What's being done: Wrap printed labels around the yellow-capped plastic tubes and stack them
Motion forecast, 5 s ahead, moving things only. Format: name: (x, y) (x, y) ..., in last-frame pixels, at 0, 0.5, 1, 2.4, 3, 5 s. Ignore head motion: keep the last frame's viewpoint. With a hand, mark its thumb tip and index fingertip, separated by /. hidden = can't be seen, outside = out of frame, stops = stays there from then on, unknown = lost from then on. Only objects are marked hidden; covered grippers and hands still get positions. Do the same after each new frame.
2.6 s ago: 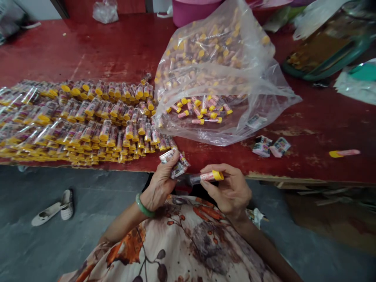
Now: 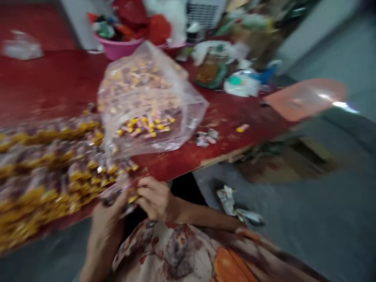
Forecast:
bunch of printed label sleeves: (113, 193) (113, 188) (114, 183) (136, 181) (138, 185) (114, 206)
pink tube with yellow cap: hidden hidden hidden (166, 182) (165, 187) (157, 193)
right hand: (140, 200)/(137, 203) (163, 174)/(162, 178) (153, 136)/(149, 135) (164, 179)/(164, 180) (166, 191)/(162, 185) (155, 192)/(155, 193)

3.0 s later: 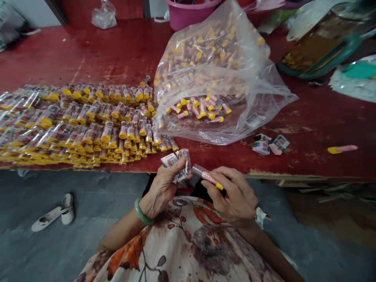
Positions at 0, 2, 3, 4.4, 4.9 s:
bunch of printed label sleeves: (176, 164) (152, 174) (168, 173) (164, 182) (164, 182)
pink tube with yellow cap: (208, 177) (193, 179) (205, 182) (179, 176) (179, 176)
left hand: (186, 157)/(184, 159) (160, 171)/(164, 168) (175, 163)/(174, 164) (180, 184)/(181, 179) (182, 185)/(182, 178)
right hand: (206, 182)/(208, 175) (191, 177)/(191, 178) (203, 182)/(203, 180) (188, 188)/(182, 184) (190, 188)/(182, 182)

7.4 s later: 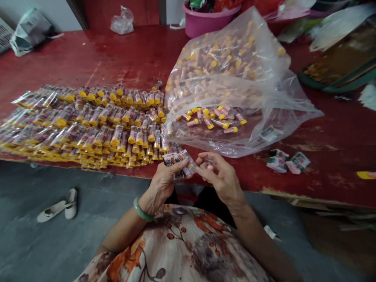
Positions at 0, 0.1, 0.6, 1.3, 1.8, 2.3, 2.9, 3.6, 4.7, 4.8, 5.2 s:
bunch of printed label sleeves: (179, 163) (177, 163) (177, 169) (177, 172) (183, 176) (178, 177) (138, 110) (168, 153) (180, 166) stops
pink tube with yellow cap: (210, 164) (210, 175) (204, 182) (195, 176) (198, 178) (192, 178) (147, 111) hidden hidden hidden hidden
left hand: (190, 160)/(187, 158) (188, 160)/(185, 158) (191, 163)/(189, 166) (193, 171)/(191, 168) (200, 183)/(198, 178) (196, 183)/(195, 180) (156, 122)/(146, 127) (176, 148)/(178, 146) (192, 160)/(188, 162) (192, 161)/(190, 162) (193, 167)/(190, 166)
right hand: (199, 169)/(200, 159) (208, 178)/(201, 162) (209, 189)/(204, 183) (198, 193)/(201, 176) (208, 190)/(202, 186) (203, 192)/(194, 188) (195, 181)/(193, 179) (211, 124)/(210, 123) (214, 194)/(209, 180) (212, 195)/(208, 183) (203, 191)/(206, 181)

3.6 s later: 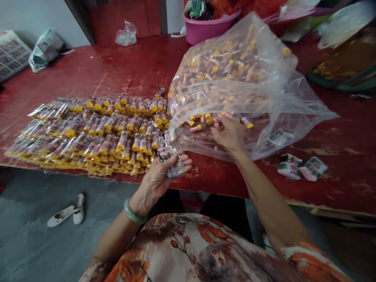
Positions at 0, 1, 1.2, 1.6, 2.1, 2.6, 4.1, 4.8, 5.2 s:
bunch of printed label sleeves: (171, 161) (183, 174) (184, 176) (181, 176) (183, 178) (185, 183) (174, 184) (179, 177) (174, 176)
pink tube with yellow cap: hidden (217, 198) (216, 199) (211, 195) (199, 181) (200, 183) (181, 155) stops
left hand: (179, 156)/(181, 154) (195, 168)/(192, 170) (195, 169)/(194, 169) (197, 175)/(193, 174) (197, 177)/(196, 175) (204, 188)/(202, 184) (180, 179)/(183, 180) (191, 175)/(191, 171) (185, 175)/(183, 173)
right hand: (215, 130)/(214, 128) (219, 205)/(213, 190) (217, 205)/(213, 193) (208, 200)/(210, 191) (209, 199)/(206, 185) (208, 194)/(202, 191) (197, 134)/(191, 134) (189, 182)/(195, 170) (200, 189)/(197, 173)

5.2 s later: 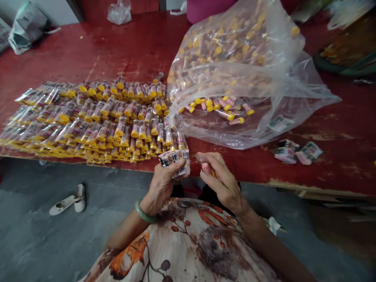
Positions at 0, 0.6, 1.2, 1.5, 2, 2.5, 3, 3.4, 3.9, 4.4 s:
bunch of printed label sleeves: (175, 161) (176, 163) (176, 165) (177, 166) (177, 166) (179, 170) (183, 174) (182, 172) (181, 173) (154, 162)
pink tube with yellow cap: (205, 166) (194, 185) (204, 183) (203, 184) (201, 182) (194, 172) (198, 174) (197, 171) (195, 172) (172, 157)
left hand: (186, 159)/(184, 158) (189, 161)/(185, 161) (186, 159)/(184, 160) (186, 158)/(184, 159) (193, 168)/(187, 167) (195, 175)/(192, 169) (201, 184)/(197, 176) (200, 182)/(197, 174) (198, 182)/(196, 176) (171, 164)/(171, 159)
right hand: (201, 172)/(197, 157) (200, 192)/(192, 185) (203, 187)/(200, 178) (203, 188)/(199, 179) (197, 186)/(192, 183) (207, 186)/(202, 178) (208, 186)/(203, 185) (207, 183)/(201, 184) (205, 185)/(198, 184) (171, 157)/(175, 144)

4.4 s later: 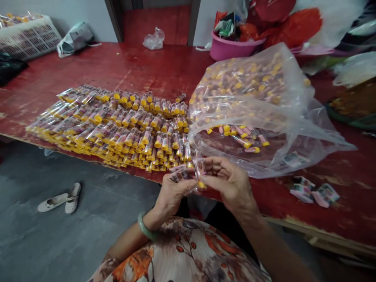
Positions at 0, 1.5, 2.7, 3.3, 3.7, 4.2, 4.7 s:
bunch of printed label sleeves: (180, 174) (202, 174) (198, 174) (197, 175) (197, 176) (197, 180) (202, 182)
pink tube with yellow cap: hidden (222, 172) (229, 202) (230, 202) (226, 201) (222, 197) (220, 189)
left hand: (199, 179)/(196, 174) (214, 170)/(209, 166) (211, 170)/(207, 170) (210, 171)/(206, 171) (216, 180)/(207, 178) (215, 183)/(208, 181) (222, 190)/(215, 184)
right hand: (201, 172)/(204, 161) (216, 173)/(222, 170) (230, 206)/(233, 200) (230, 208)/(235, 202) (224, 206)/(228, 201) (218, 203)/(219, 206) (227, 207)/(228, 194)

